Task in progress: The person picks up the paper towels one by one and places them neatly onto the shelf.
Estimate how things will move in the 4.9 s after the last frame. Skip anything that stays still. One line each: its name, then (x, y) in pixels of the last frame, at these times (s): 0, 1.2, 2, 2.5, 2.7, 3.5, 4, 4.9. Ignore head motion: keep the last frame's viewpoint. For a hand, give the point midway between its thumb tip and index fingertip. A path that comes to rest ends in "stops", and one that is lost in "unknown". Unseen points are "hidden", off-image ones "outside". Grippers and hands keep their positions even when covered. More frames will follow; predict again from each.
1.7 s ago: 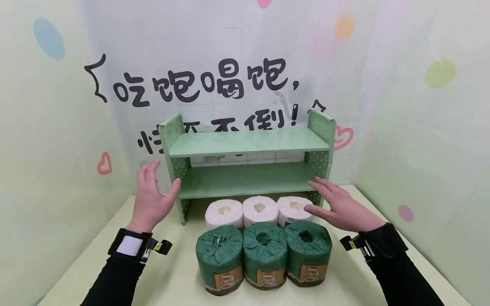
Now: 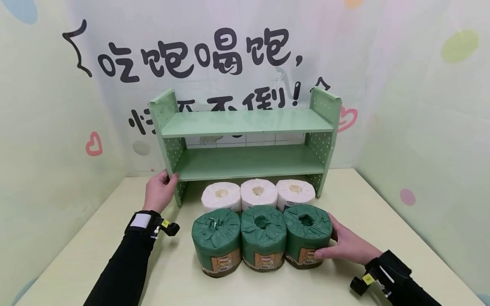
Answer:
green-wrapped paper roll: (307, 236) (307, 236) (307, 235) (311, 233) (312, 233) (318, 229) (328, 212) (314, 174)
right hand: (308, 228) (305, 230) (305, 230) (310, 226) (310, 226) (319, 221) (326, 207) (312, 169)

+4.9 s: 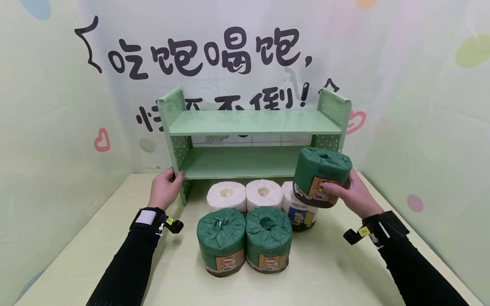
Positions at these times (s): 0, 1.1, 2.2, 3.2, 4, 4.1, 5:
green-wrapped paper roll: (322, 177) (309, 160) (305, 154) stops
right hand: (320, 171) (310, 157) (306, 151) (308, 149) (308, 161) (307, 164) (291, 203)

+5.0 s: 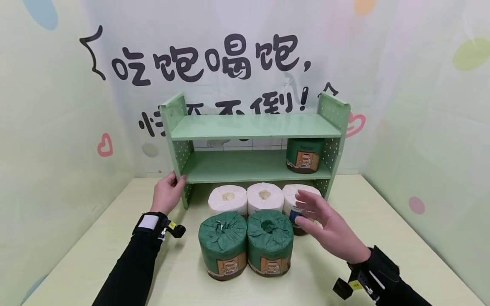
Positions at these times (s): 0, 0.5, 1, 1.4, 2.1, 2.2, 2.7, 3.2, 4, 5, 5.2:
green-wrapped paper roll: (270, 243) (270, 243) (270, 243) (270, 242) (270, 242) (270, 242) (272, 242) (273, 241) (278, 236) (281, 209) (281, 199)
right hand: (291, 205) (277, 225) (271, 238) (270, 237) (269, 237) (269, 237) (270, 236) (272, 234) (277, 228) (281, 203) (281, 193)

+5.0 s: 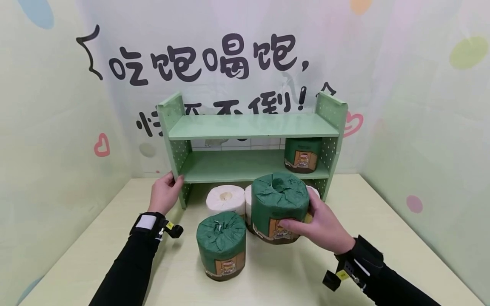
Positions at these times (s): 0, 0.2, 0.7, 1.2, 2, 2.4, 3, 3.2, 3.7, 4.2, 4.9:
green-wrapped paper roll: (279, 208) (279, 198) (276, 173) (274, 165) (268, 161) (266, 160) (264, 158) stops
right hand: (279, 203) (278, 192) (277, 167) (274, 160) (272, 157) (270, 155) (268, 151) (268, 151) (267, 151) (268, 153) (264, 168)

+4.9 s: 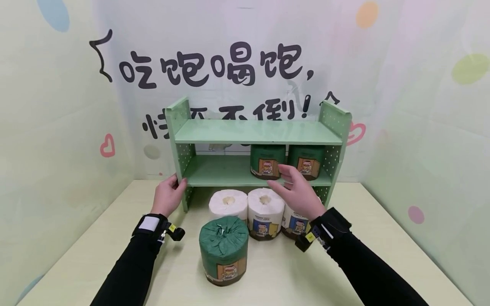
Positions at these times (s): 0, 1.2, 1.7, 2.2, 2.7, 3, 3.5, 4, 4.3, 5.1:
green-wrapped paper roll: (224, 251) (224, 251) (224, 250) (225, 252) (225, 252) (225, 252) (224, 253) (224, 254) (224, 250) (226, 241)
right hand: (268, 173) (236, 225) (230, 237) (227, 243) (227, 245) (227, 244) (227, 245) (226, 245) (226, 243) (230, 230)

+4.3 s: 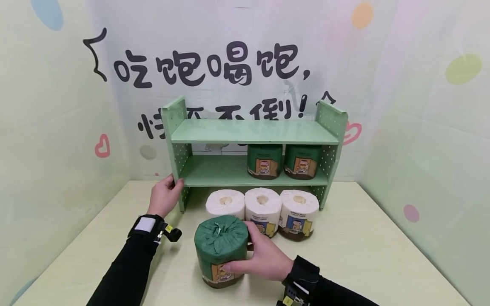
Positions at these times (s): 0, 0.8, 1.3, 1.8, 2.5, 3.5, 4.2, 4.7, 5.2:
green-wrapped paper roll: (221, 251) (223, 241) (224, 227) (224, 212) (227, 185) (225, 169) (221, 164) (219, 163) (216, 161)
right hand: (223, 243) (226, 230) (226, 216) (226, 203) (229, 177) (230, 164) (225, 159) (225, 160) (226, 164)

